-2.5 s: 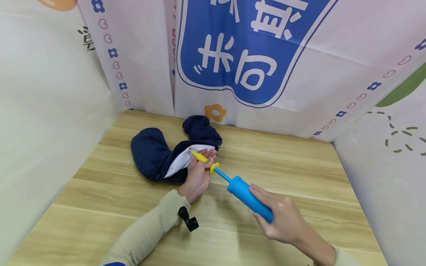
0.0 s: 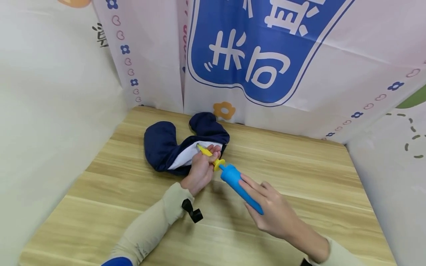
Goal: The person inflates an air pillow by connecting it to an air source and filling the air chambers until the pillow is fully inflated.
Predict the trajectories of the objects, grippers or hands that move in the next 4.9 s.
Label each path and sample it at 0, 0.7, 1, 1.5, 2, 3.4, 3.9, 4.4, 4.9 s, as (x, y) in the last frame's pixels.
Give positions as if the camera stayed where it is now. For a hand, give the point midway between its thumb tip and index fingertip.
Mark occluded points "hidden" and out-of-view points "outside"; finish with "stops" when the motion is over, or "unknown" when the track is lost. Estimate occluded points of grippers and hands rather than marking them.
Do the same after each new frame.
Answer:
blue hand pump with yellow nozzle: (236, 182) (243, 186) (235, 180) (259, 194) (236, 181) (262, 198) (239, 183) (262, 195) (239, 185)
left hand: (210, 149) (210, 151) (210, 151) (212, 150) (211, 151) (214, 151) (214, 155) (216, 150) (217, 155)
right hand: (236, 193) (243, 195) (233, 190) (260, 204) (235, 191) (266, 210) (240, 192) (266, 206) (242, 193)

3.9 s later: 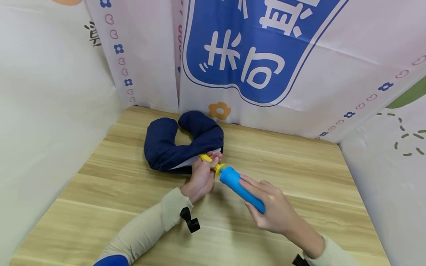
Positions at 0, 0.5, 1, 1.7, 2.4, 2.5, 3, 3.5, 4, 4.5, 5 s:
blue hand pump with yellow nozzle: (235, 183) (258, 194) (236, 184) (267, 199) (251, 193) (260, 198) (242, 186) (265, 196) (241, 184) (270, 199) (238, 183)
right hand: (236, 192) (262, 205) (239, 193) (272, 210) (253, 203) (264, 209) (244, 196) (268, 208) (243, 193) (274, 211) (240, 193)

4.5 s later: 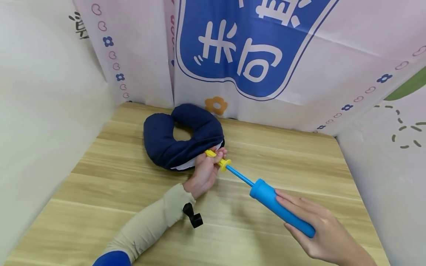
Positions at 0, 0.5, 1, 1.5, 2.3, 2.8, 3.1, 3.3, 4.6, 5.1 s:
navy U-shaped inflatable neck pillow: (184, 149) (183, 151) (186, 147) (186, 135) (192, 138) (192, 139) (193, 140) (192, 140) (187, 146) (195, 150)
blue hand pump with yellow nozzle: (268, 197) (236, 181) (243, 183) (243, 182) (241, 175) (240, 173) (241, 174) (242, 175) hidden (288, 167)
left hand: (214, 150) (214, 155) (196, 159) (191, 149) (192, 149) (193, 151) (194, 152) (194, 154) (193, 160) (201, 166)
right hand: (272, 208) (238, 191) (245, 192) (245, 190) (238, 176) (224, 167) (219, 167) (218, 168) unknown

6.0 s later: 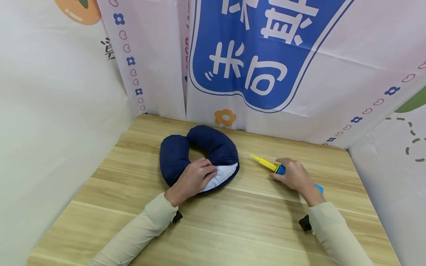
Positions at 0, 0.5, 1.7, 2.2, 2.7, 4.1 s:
right hand: (267, 168) (255, 166) (218, 174) (216, 174) (214, 174) (212, 177)

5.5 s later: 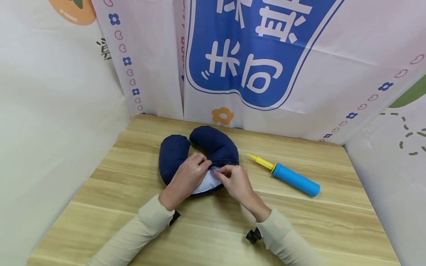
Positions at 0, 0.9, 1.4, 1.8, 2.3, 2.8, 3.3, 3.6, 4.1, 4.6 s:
navy U-shaped inflatable neck pillow: (207, 157) (200, 168) (198, 164) (201, 162) (206, 158) (204, 160) (204, 160) (205, 159) (205, 153) (205, 153)
left hand: (204, 166) (207, 187) (194, 181) (181, 169) (179, 160) (205, 190) (206, 186) (204, 184) (204, 176) (203, 175)
right hand: (209, 173) (232, 166) (230, 171) (222, 182) (209, 183) (206, 188) (204, 188) (206, 184) (209, 170) (206, 169)

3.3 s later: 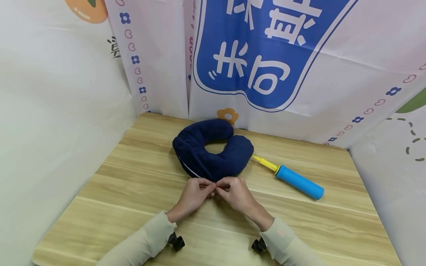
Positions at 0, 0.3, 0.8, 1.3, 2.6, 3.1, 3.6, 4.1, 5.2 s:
left hand: (211, 186) (209, 184) (209, 175) (208, 174) (188, 170) (184, 170) (186, 173) (173, 175) (177, 147)
right hand: (209, 187) (211, 183) (214, 169) (212, 168) (218, 170) (219, 167) (209, 171) (213, 176) (244, 166)

